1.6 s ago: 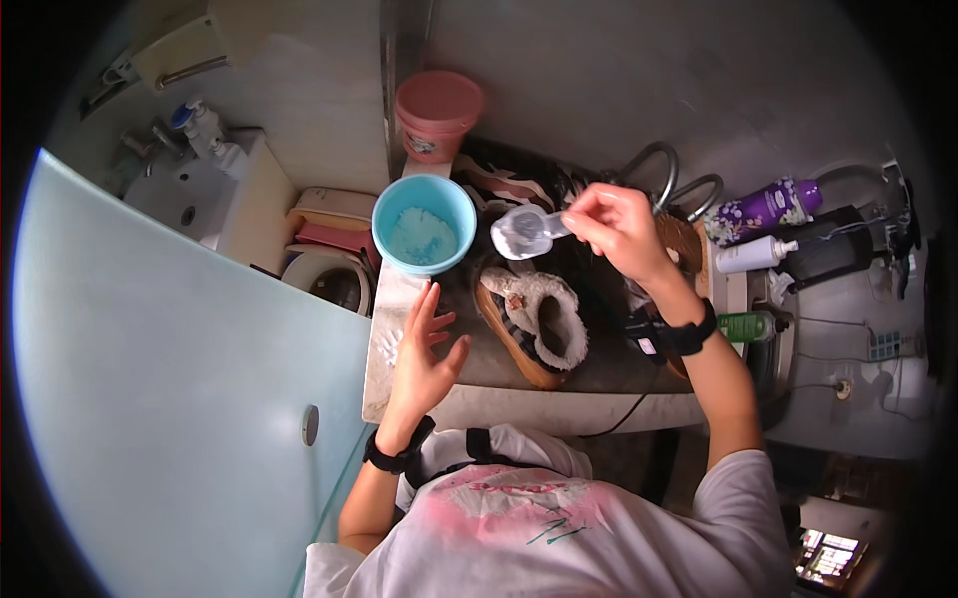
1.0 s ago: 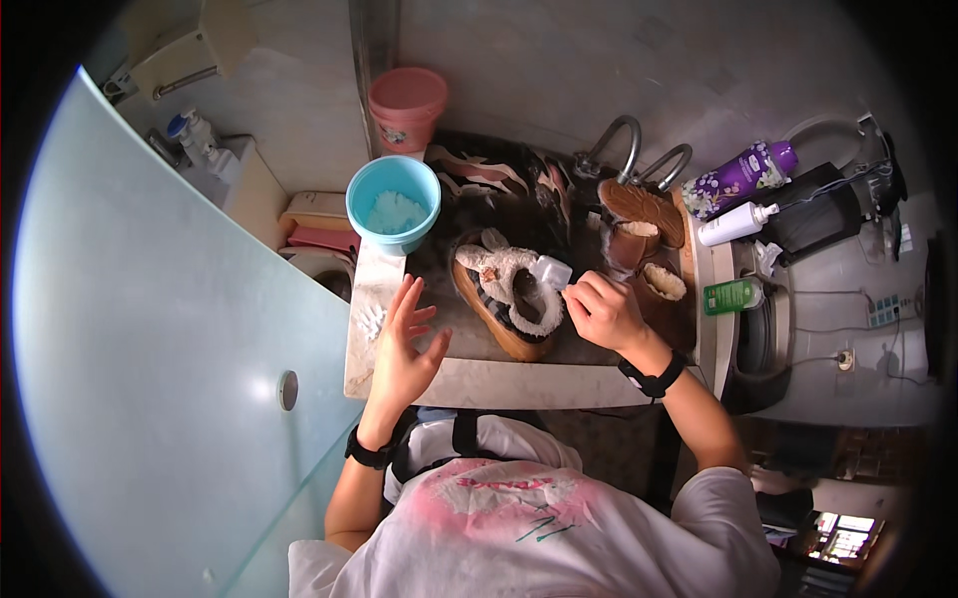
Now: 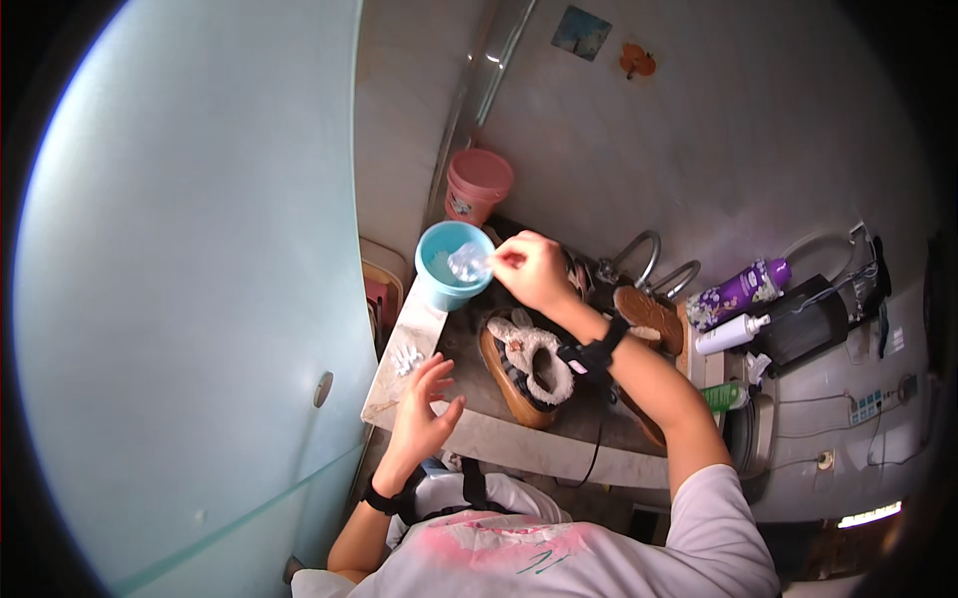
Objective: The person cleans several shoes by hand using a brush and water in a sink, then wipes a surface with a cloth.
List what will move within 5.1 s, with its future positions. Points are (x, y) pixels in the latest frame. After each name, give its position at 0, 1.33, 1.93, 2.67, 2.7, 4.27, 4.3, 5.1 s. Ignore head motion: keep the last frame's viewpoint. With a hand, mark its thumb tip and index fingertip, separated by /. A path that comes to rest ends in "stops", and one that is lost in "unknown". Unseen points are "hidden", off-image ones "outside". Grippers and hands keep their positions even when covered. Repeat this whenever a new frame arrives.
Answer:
clear plastic scoop: (470, 263) hidden (453, 260) (566, 338) (567, 345) hidden hidden hidden
left hand: (462, 402)/(451, 363) (462, 405)/(456, 374) (451, 408)/(444, 379) (479, 412)/(479, 387) (480, 413)/(480, 387) (521, 414)/(522, 379) (524, 415)/(526, 379) (526, 392)/(537, 385)
right hand: (495, 258)/(502, 257) (466, 265)/(467, 264) (461, 246)/(469, 245) (585, 331)/(590, 336) (584, 342)/(590, 348) (595, 330)/(588, 336) stops

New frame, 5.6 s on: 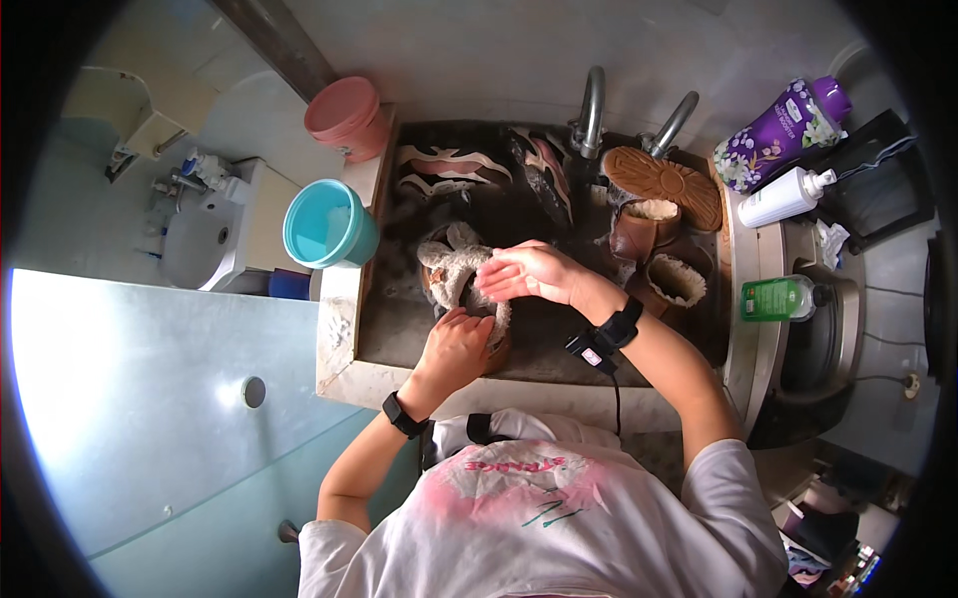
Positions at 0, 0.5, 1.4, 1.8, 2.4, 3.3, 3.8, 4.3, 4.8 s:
fleece-trimmed boot with bunny ears: (465, 287) (466, 288) (472, 298) (469, 295) (469, 286) (476, 284) (481, 286) (486, 295) (502, 293)
teal shoe brush: (558, 264) (558, 264) (544, 268) (536, 251) (490, 300) (485, 289) (490, 311) (495, 300) (508, 279)
left hand: (484, 346)/(487, 328) (486, 348)/(485, 323) (463, 288)/(445, 245) (442, 271)/(435, 244) (454, 290)/(410, 250) (457, 278)/(437, 246) (460, 278)/(440, 269) (468, 286)/(448, 271) (490, 294)/(470, 265)
right hand: (496, 251)/(483, 275) (587, 222)/(574, 228) (567, 292)/(567, 278) (564, 270)/(562, 250) (519, 320)/(520, 309) (490, 303)/(495, 295) (505, 321)/(510, 312) (506, 305)/(511, 296) (513, 287)/(520, 280)

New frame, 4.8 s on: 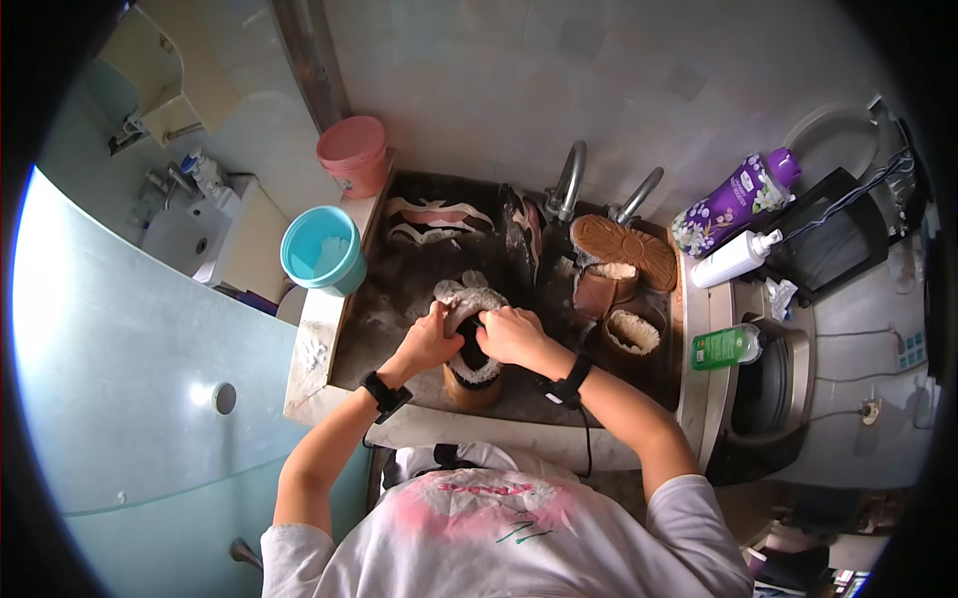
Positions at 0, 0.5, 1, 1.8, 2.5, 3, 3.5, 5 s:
fleece-trimmed boot with bunny ears: (472, 338) (470, 323) stops
teal shoe brush: (481, 323) (488, 339) (490, 335) (484, 323) (490, 327) (486, 323) (482, 326) (491, 352)
left hand: (462, 337)/(445, 309) (487, 399)/(480, 375) (483, 401)/(481, 384) (489, 389)/(490, 381) (485, 394)/(488, 377) stops
right hand: (484, 331)/(490, 326) (505, 361)/(511, 345) (510, 356)/(518, 348) (482, 334)/(492, 327) (497, 337)/(499, 321) (486, 331)/(494, 321) (481, 332)/(491, 324) (520, 383)/(512, 359)

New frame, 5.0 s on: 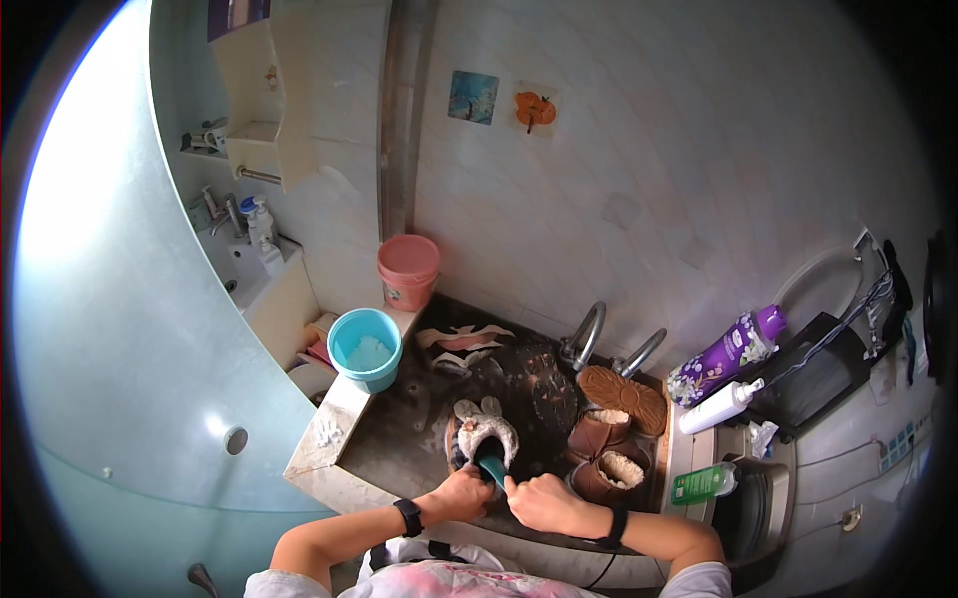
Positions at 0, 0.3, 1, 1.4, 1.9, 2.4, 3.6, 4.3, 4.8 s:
teal shoe brush: (495, 471) (494, 446) (488, 452) (486, 445) (485, 445) (495, 458) (491, 465) (493, 447) (489, 462)
right hand: (517, 500)/(513, 480) (494, 456)/(501, 450) (492, 466)/(499, 455) (488, 453)/(494, 447) (489, 457)/(495, 448) (510, 487)/(510, 473) (504, 490)/(504, 474) (501, 469)/(504, 469) (502, 494)/(496, 468)

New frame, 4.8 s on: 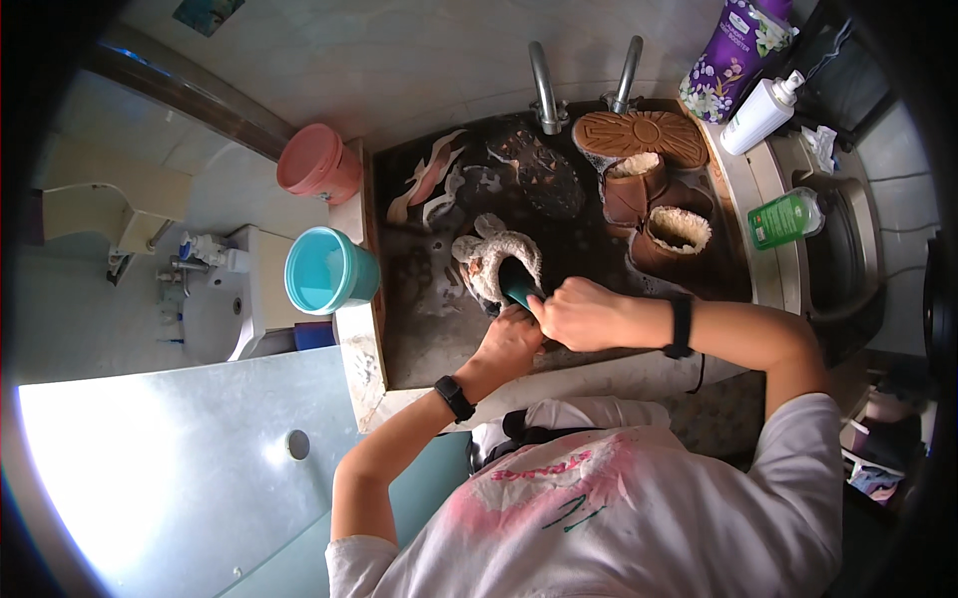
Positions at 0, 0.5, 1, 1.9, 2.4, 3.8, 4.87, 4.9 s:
fleece-trimmed boot with bunny ears: (500, 266) (503, 265) (502, 262) (508, 260) (507, 260) (518, 250) stops
teal shoe brush: (522, 296) (527, 291) (519, 271) (522, 283) (534, 290) (529, 264) (536, 281) (535, 280)
right hand: (556, 325)/(534, 298) (559, 320)/(547, 299) (539, 290)/(524, 265) (547, 305)/(528, 282) (577, 325)/(555, 300) (545, 283)/(539, 263) (575, 305)/(554, 280) (575, 305)/(554, 280)

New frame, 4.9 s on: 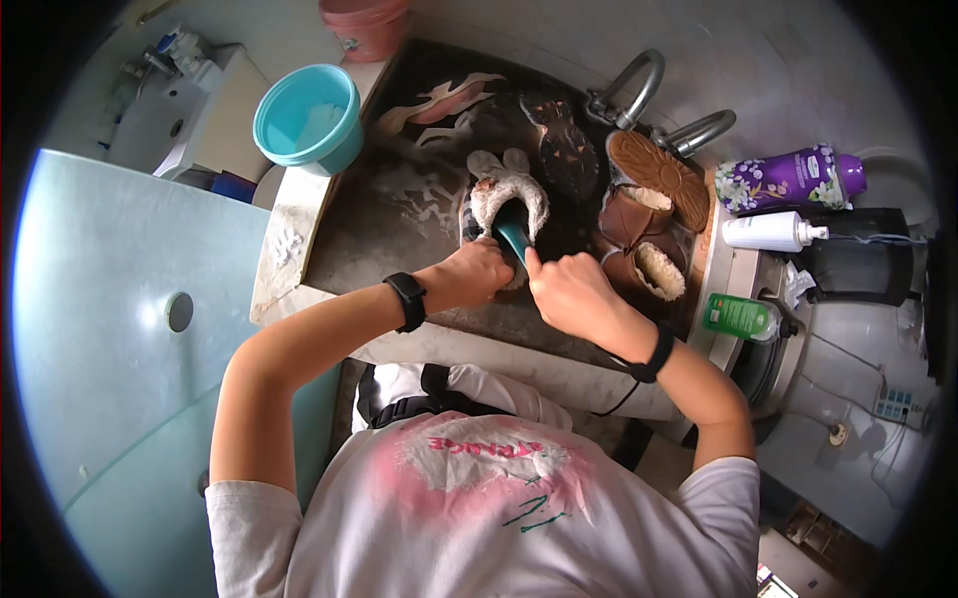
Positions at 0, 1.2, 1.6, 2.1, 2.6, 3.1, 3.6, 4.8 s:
teal shoe brush: (516, 242) (527, 244) (525, 213) (513, 205) (513, 210) (520, 222) (522, 244) (516, 244)
right hand: (543, 287)/(533, 253) (538, 271)/(536, 243) (523, 217)/(532, 224) (517, 206)/(521, 212) (514, 215)/(521, 202) (539, 242)/(534, 219) (555, 290)/(542, 258) (539, 285)/(531, 249)

